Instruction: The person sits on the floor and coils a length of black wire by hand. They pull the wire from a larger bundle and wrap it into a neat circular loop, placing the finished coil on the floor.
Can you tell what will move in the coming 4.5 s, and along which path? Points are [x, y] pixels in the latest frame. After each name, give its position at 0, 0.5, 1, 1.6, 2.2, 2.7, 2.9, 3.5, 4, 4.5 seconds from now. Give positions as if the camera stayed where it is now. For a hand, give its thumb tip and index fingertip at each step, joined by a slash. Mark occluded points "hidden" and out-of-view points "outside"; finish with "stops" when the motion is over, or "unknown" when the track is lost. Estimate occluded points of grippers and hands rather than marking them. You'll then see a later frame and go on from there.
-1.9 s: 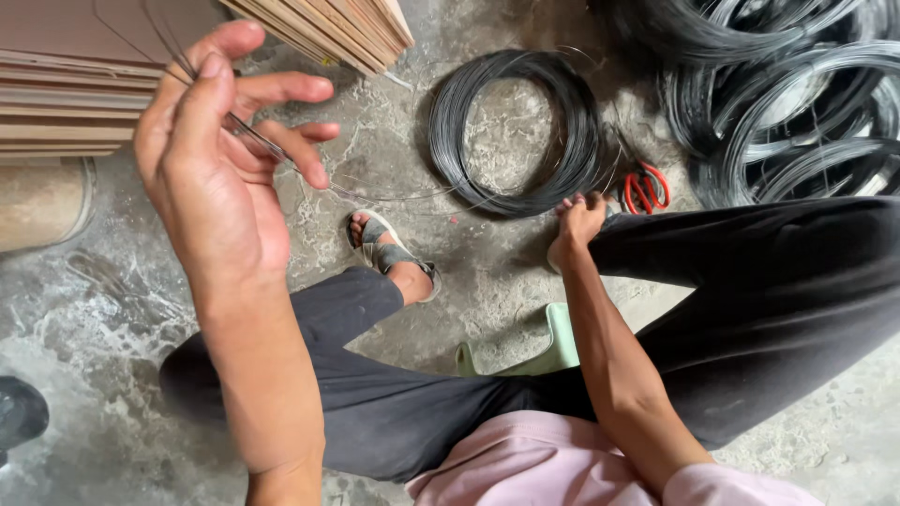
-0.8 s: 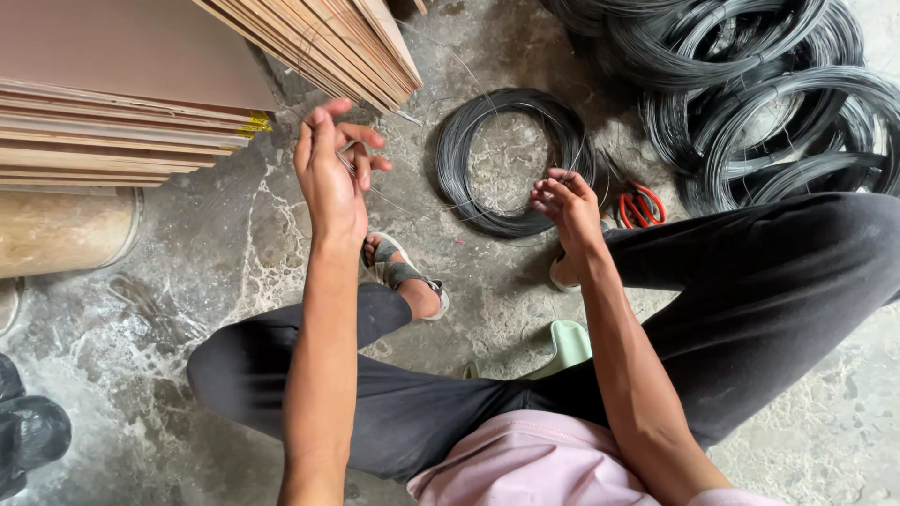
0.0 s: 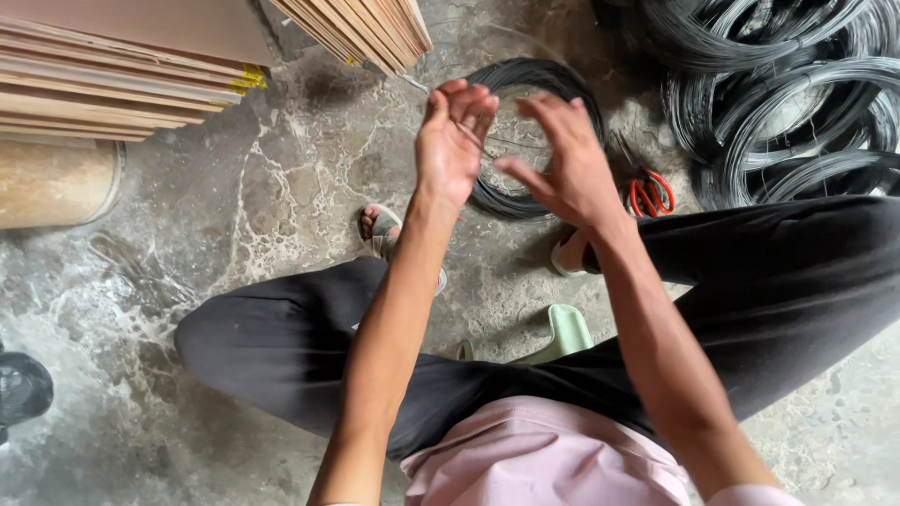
bunch of thin black wire loops: [471, 138] [513, 121] [555, 110] [543, 168] [540, 131] [537, 154] [515, 162] [513, 125] [497, 131] [536, 155]
left hand: [439, 91]/[462, 83] [454, 174]/[463, 196] [516, 212]/[520, 220] [525, 163]/[526, 170] [452, 183]/[461, 172] [469, 183]/[448, 157] [479, 173]/[511, 110] [516, 130]/[518, 135] [506, 135]/[517, 143] [523, 164]/[510, 127]
right hand: [494, 169]/[516, 107] [510, 125]/[522, 132] [541, 102]/[552, 107] [545, 145]/[552, 136] [531, 149]/[536, 132] [529, 148]/[527, 138] [522, 172]/[515, 159] [639, 173]/[649, 189] [574, 143]/[574, 165] [601, 141]/[512, 136]

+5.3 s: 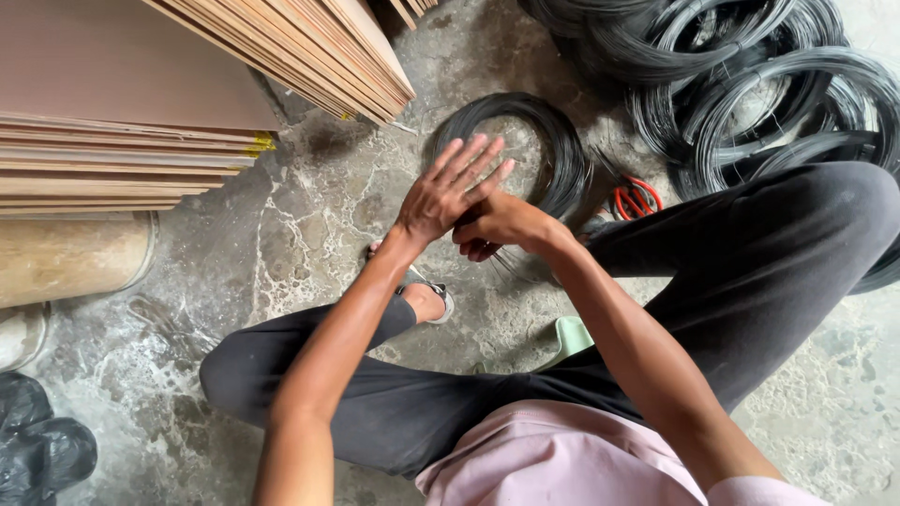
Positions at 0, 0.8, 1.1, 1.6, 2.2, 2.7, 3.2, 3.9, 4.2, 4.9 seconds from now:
bunch of thin black wire loops: [478, 232] [376, 191] [389, 187] [417, 208] [409, 211] [407, 212] [410, 217] [419, 207] [415, 208] [400, 212]
left hand: [486, 179]/[512, 163] [399, 157]/[402, 145] [404, 159]/[413, 144] [423, 178]/[442, 156] [412, 175]/[432, 153] [409, 173]/[434, 152] [407, 174]/[436, 152] [431, 184]/[414, 186] [440, 191]/[415, 189] [424, 184]/[425, 149]
right hand: [451, 240]/[454, 238] [564, 140]/[548, 166] [463, 172]/[463, 144] [432, 200]/[431, 196] [455, 178]/[452, 174] [459, 170]/[446, 179] [427, 176]/[409, 200] [413, 229]/[428, 237] [410, 227]/[424, 231] [470, 163]/[460, 163]

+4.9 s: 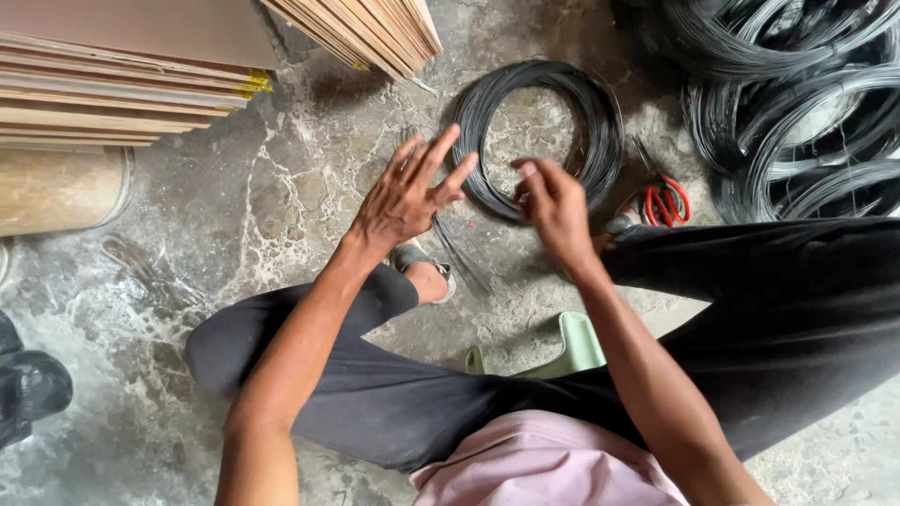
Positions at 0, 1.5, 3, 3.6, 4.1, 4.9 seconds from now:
bunch of thin black wire loops: [436, 222] [434, 207] [451, 213] [436, 214] [454, 210] [453, 210]
left hand: [467, 191]/[476, 151] [459, 177]/[456, 159] [469, 174]/[475, 139] [459, 180]/[454, 159] [468, 183]/[462, 168] [466, 180]/[482, 147]
right hand: [523, 168]/[509, 165] [582, 161]/[625, 143] [487, 212]/[473, 199] [559, 145]/[557, 145] [501, 182]/[505, 181] [484, 207]/[469, 201]

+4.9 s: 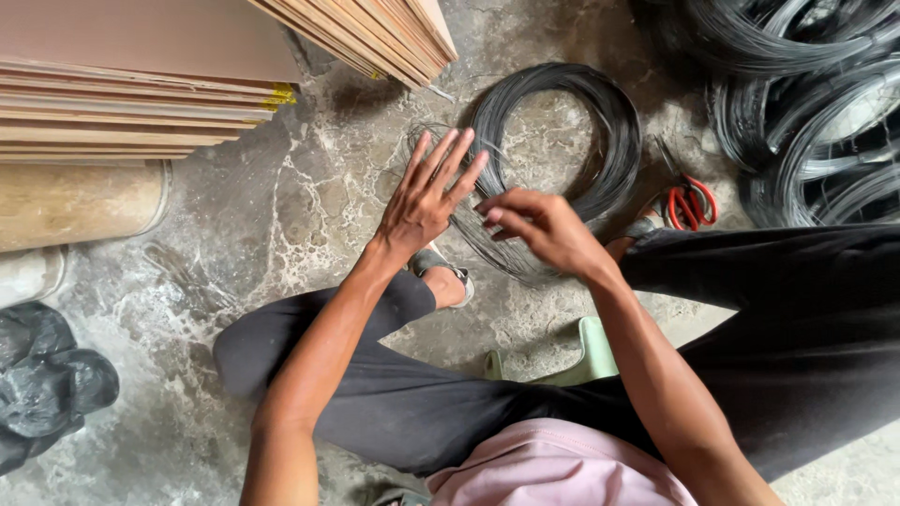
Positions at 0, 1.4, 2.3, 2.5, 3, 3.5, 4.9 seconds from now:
bunch of thin black wire loops: [461, 218] [467, 214] [472, 207] [481, 216] [461, 237] [454, 224] [463, 211]
left hand: [474, 188]/[489, 155] [467, 185]/[476, 173] [494, 187]/[488, 160] [491, 192]/[506, 159] [482, 202]/[475, 182] [470, 198]/[465, 171] [468, 179]/[476, 170]
right hand: [491, 215]/[476, 209] [476, 238]/[472, 191] [556, 156]/[547, 150] [517, 201]/[509, 191] [578, 165]/[605, 142] [568, 147]/[561, 146] [566, 136]/[569, 134]

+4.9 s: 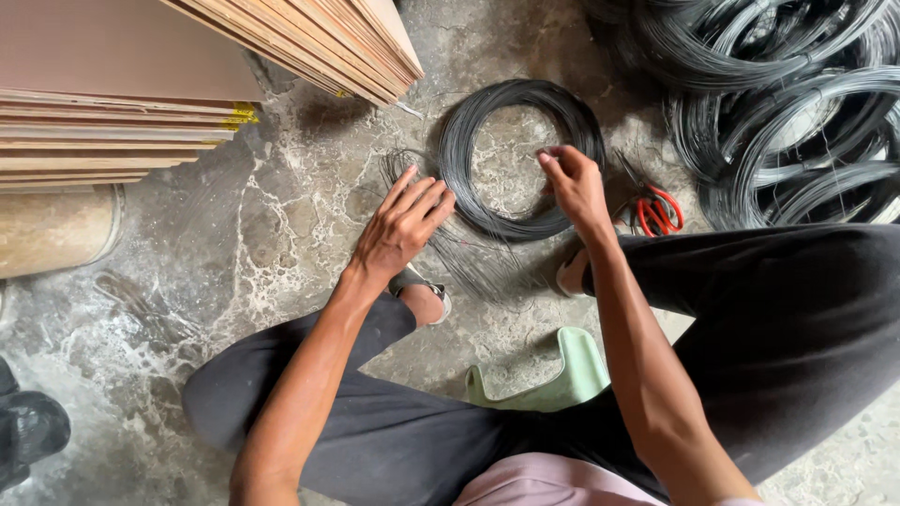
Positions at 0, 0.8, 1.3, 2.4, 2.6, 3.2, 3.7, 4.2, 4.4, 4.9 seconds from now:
bunch of thin black wire loops: [439, 236] [441, 228] [429, 251] [391, 231] [407, 235] [420, 235] [420, 230] [431, 224] [432, 231] [437, 241]
left hand: [442, 205]/[450, 196] [438, 199]/[447, 186] [438, 219]/[439, 199] [393, 207]/[399, 195] [414, 208]/[430, 189] [425, 209]/[436, 203] [425, 205]/[442, 196] [441, 203]/[450, 187] [445, 207]/[434, 203] [451, 218]/[433, 216]
right hand: [538, 157]/[541, 154] [496, 202]/[474, 217] [434, 279]/[441, 261] [578, 171]/[595, 167] [519, 184]/[512, 163] [555, 185]/[621, 159] [570, 152]/[522, 171] [452, 230]/[443, 214] [522, 168]/[559, 140] [505, 185]/[498, 173]

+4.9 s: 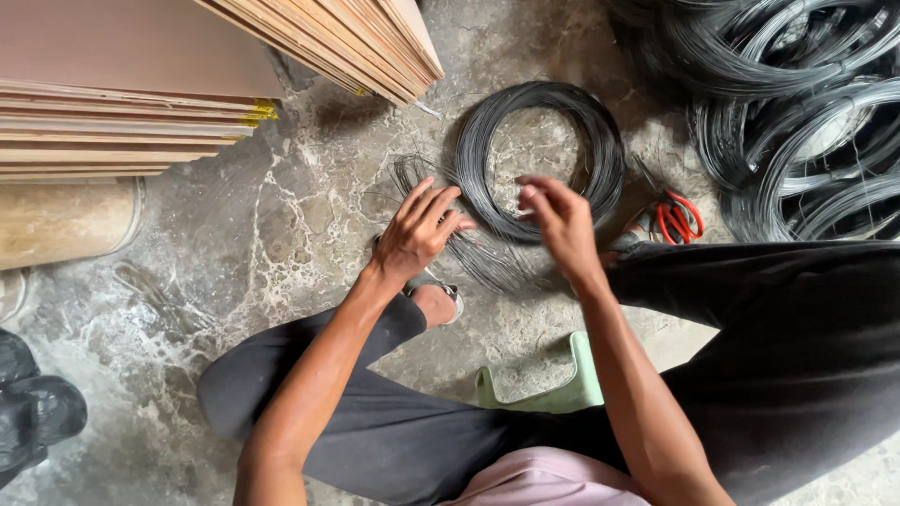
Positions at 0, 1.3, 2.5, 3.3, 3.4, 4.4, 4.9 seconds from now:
left hand: [472, 220]/[454, 217] [475, 222]/[472, 193] [465, 212]/[475, 187] [477, 226]/[481, 196] [476, 223]/[489, 190] [477, 222]/[474, 210] [479, 233]/[471, 198]
right hand: [527, 188]/[520, 175] [478, 247]/[468, 235] [477, 245]/[464, 225] [535, 185]/[522, 174] [509, 207]/[497, 190] [470, 264]/[478, 260] [566, 166]/[632, 148]

